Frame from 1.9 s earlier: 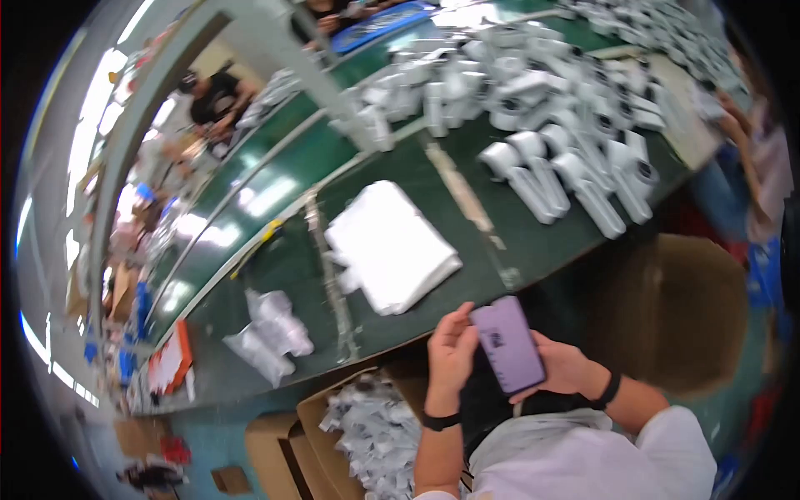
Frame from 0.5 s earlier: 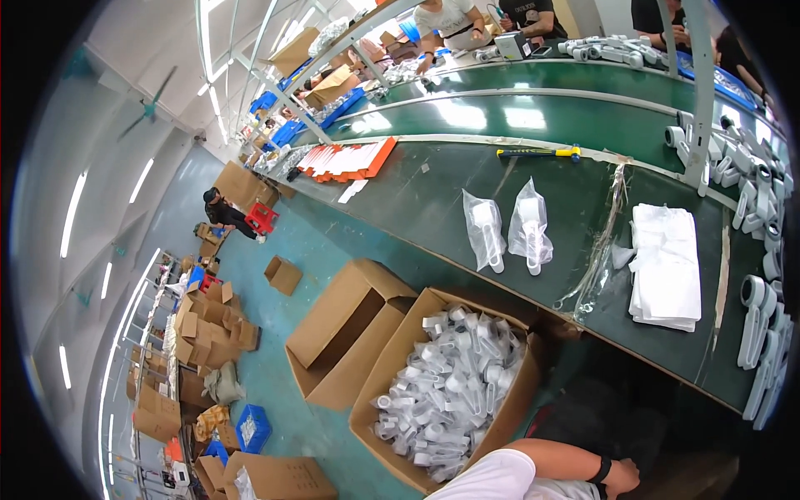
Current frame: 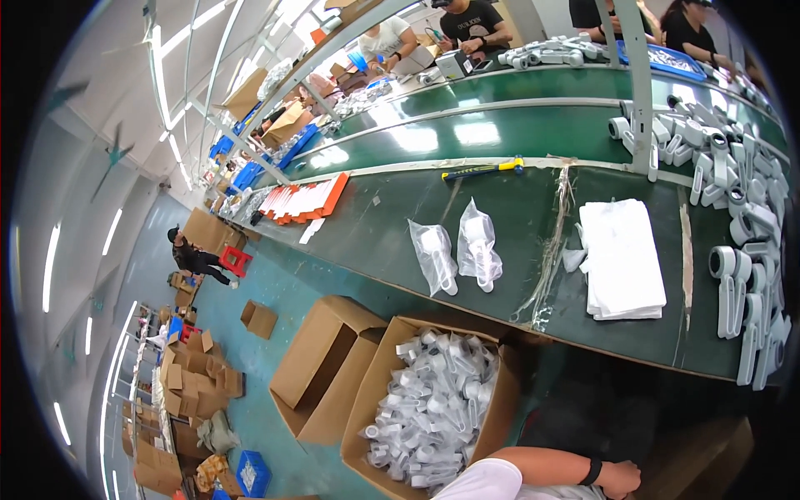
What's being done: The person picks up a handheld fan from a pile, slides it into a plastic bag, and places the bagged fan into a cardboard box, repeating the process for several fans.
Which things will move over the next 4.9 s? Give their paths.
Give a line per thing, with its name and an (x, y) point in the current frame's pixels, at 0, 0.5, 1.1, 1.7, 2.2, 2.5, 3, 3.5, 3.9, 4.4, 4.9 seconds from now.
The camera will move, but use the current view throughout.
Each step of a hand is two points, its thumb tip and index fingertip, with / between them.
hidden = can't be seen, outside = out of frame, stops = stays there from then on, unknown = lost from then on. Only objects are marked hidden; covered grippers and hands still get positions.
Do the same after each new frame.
white handheld fan: (725, 284) (725, 284) (725, 284) (725, 284) (725, 284) (731, 289) (710, 290) stops
left hand: (622, 495)/(621, 488) (619, 498)/(618, 493) (638, 450)/(637, 447) (517, 295)/(511, 318) (528, 296)/(523, 313) (544, 296)/(541, 308) (596, 297)/(590, 300) (651, 308)/(639, 298) (645, 301)/(633, 295) (644, 298)/(633, 294) (640, 290)/(633, 290)
right hand: outside outside/(619, 496) (629, 478)/(641, 457) (714, 360)/(722, 351) (712, 321)/(726, 304) (716, 314)/(726, 309) (696, 316)/(696, 298) stops

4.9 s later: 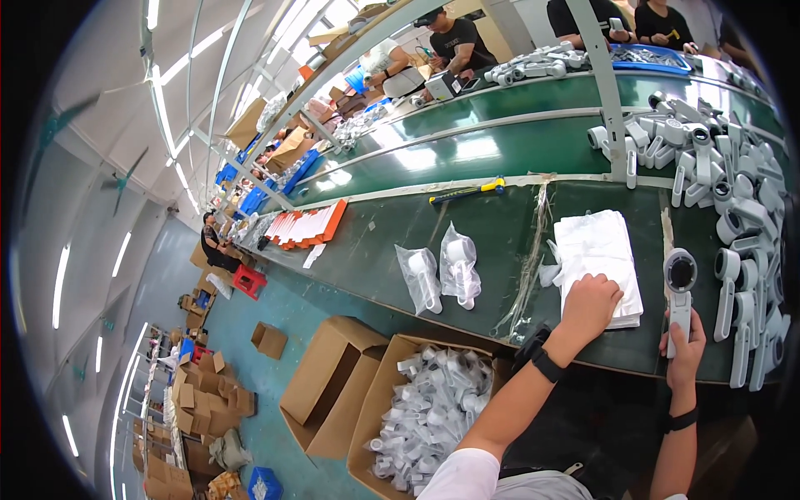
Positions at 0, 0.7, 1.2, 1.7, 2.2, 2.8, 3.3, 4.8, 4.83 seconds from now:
white handheld fan: (679, 296) (680, 296) (679, 295) (678, 296) (676, 297) (669, 301) (670, 300) (695, 324) (694, 327)
clear plastic bag: hidden hidden hidden hidden hidden hidden (591, 275) (588, 314) (591, 330)
left hand: (619, 295)/(612, 295) (611, 290)/(610, 287) (612, 295)/(611, 283) (612, 299)/(609, 295) (596, 281)/(598, 273) (601, 308)/(597, 292) (587, 285)/(588, 277) (601, 304)/(602, 295) (611, 318)/(612, 309)

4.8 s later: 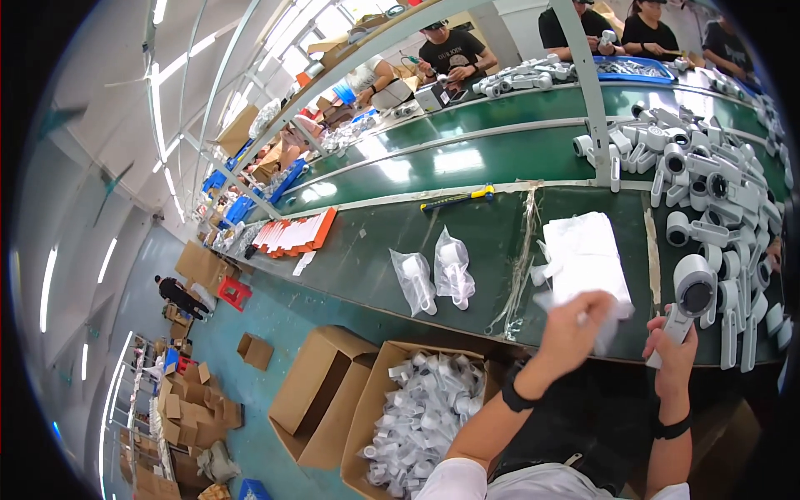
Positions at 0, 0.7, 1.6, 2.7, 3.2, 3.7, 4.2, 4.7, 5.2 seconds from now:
white handheld fan: (682, 311) (624, 315) (597, 370) (613, 326) (591, 336) (551, 325) (368, 296) (403, 275) (402, 274)
clear plastic bag: (585, 320) (578, 361) (580, 347) (612, 320) (589, 327) (554, 320) (365, 290) (401, 271) (399, 270)
left hand: (604, 308)/(604, 299) (560, 337)/(561, 320) (576, 337)/(583, 330) (605, 378)/(616, 370) (587, 364)/(587, 337) (553, 354)/(562, 333) (384, 314)/(366, 307) (410, 278)/(389, 276) (439, 287)/(419, 281)
right hand: (654, 333)/(665, 306) (602, 338)/(614, 320) (606, 389)/(598, 350) (612, 336)/(610, 315) (597, 340)/(596, 331) (607, 345)/(607, 334) (617, 335)/(617, 330) stops

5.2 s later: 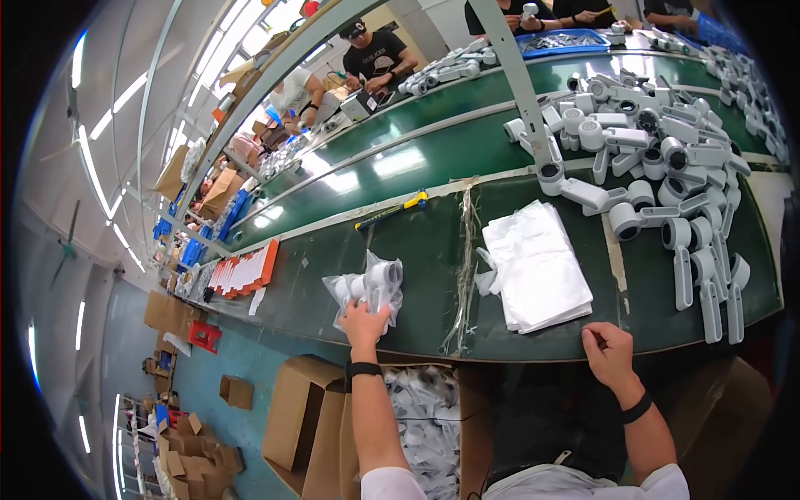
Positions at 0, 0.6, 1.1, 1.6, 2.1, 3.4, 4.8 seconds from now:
white handheld fan: (349, 301) (344, 317) (369, 464) (409, 495) hidden hidden hidden
clear plastic bag: (345, 297) (339, 313) (366, 461) (405, 494) hidden hidden hidden
white fan in clear bag: (365, 296) (354, 311) (373, 448) (413, 480) hidden hidden hidden
white fan in clear bag: (385, 286) (374, 301) (380, 437) (422, 472) hidden hidden hidden
white handheld fan: (736, 292) (736, 292) (736, 292) (736, 292) (736, 292) (735, 323) (598, 302)
clear plastic bag: hidden hidden hidden hidden hidden (542, 268) (556, 311)
left hand: (389, 308)/(368, 305) (379, 326)/(363, 326) (392, 454)/(385, 464) (434, 487)/(427, 496) (394, 440)/(386, 439) (535, 312)/(533, 302) (564, 325)/(563, 316)
right hand: (587, 331)/(586, 329) (591, 329)/(591, 327) (595, 331)/(595, 330) (599, 325)/(599, 323) (583, 335)/(584, 335) (722, 354)/(727, 323) (578, 331)/(592, 302)

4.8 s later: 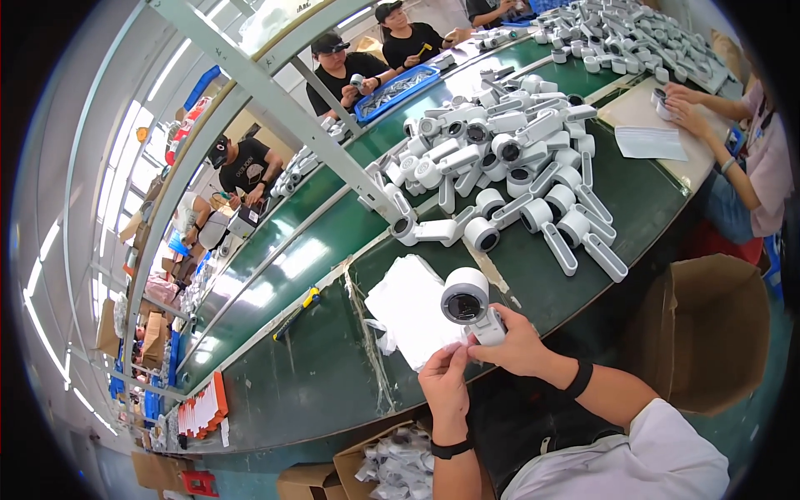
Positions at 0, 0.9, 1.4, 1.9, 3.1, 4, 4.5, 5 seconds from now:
white handheld fan: (480, 317) (488, 314) (488, 315) (491, 312) (502, 298) (499, 352) (492, 337) (443, 396)
clear plastic bag: (450, 341) (462, 349) (462, 350) (464, 347) (463, 345) (470, 341) (486, 331) (447, 386)
left hand: (461, 349)/(458, 342) (456, 351)/(452, 348) (456, 351)/(453, 348) (458, 349)/(455, 346) (436, 348)/(436, 347) (475, 357)/(473, 352) (478, 376)/(457, 363) (468, 413)/(464, 387)
right hand: (471, 350)/(476, 320) (488, 330)/(482, 319) (489, 329)/(483, 318) (487, 331)/(483, 317) (490, 331)/(496, 304) (504, 367)/(490, 333) (497, 341)/(488, 320) (500, 364)/(488, 361)

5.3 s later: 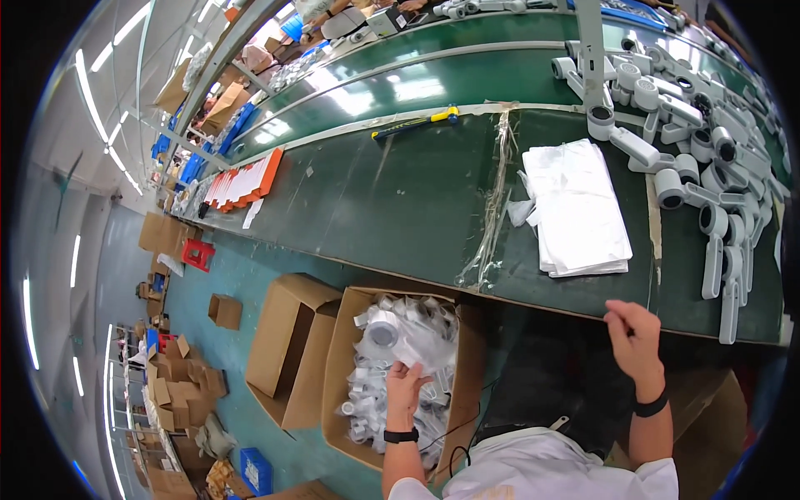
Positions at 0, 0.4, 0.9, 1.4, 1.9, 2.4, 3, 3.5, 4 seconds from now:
white handheld fan: (402, 345) (423, 338) hidden hidden hidden hidden hidden hidden hidden
clear plastic bag: (408, 339) (426, 333) hidden hidden hidden hidden hidden hidden hidden
white handheld fan: (714, 244) (714, 244) (714, 244) (714, 244) (722, 257) (685, 304) (654, 318) (633, 335) (609, 333)
clear plastic bag: hidden hidden hidden hidden (584, 207) (584, 207) (578, 212) (597, 255) (603, 272)
left hand: (417, 365)/(412, 356) (439, 356)/(428, 350) (417, 312)/(414, 306) (565, 257)/(570, 241) (576, 248)/(571, 239) (568, 225)/(565, 217) (564, 230)/(562, 224) (587, 254)/(587, 243) (588, 270)/(586, 261)
right hand: (612, 314)/(611, 306) (617, 296)/(617, 292) (612, 299)/(613, 296) (704, 286)/(718, 284) (708, 309)/(708, 283) (660, 349)/(676, 292) (636, 344)/(640, 316) (622, 359)/(620, 325) (612, 355)/(625, 294)

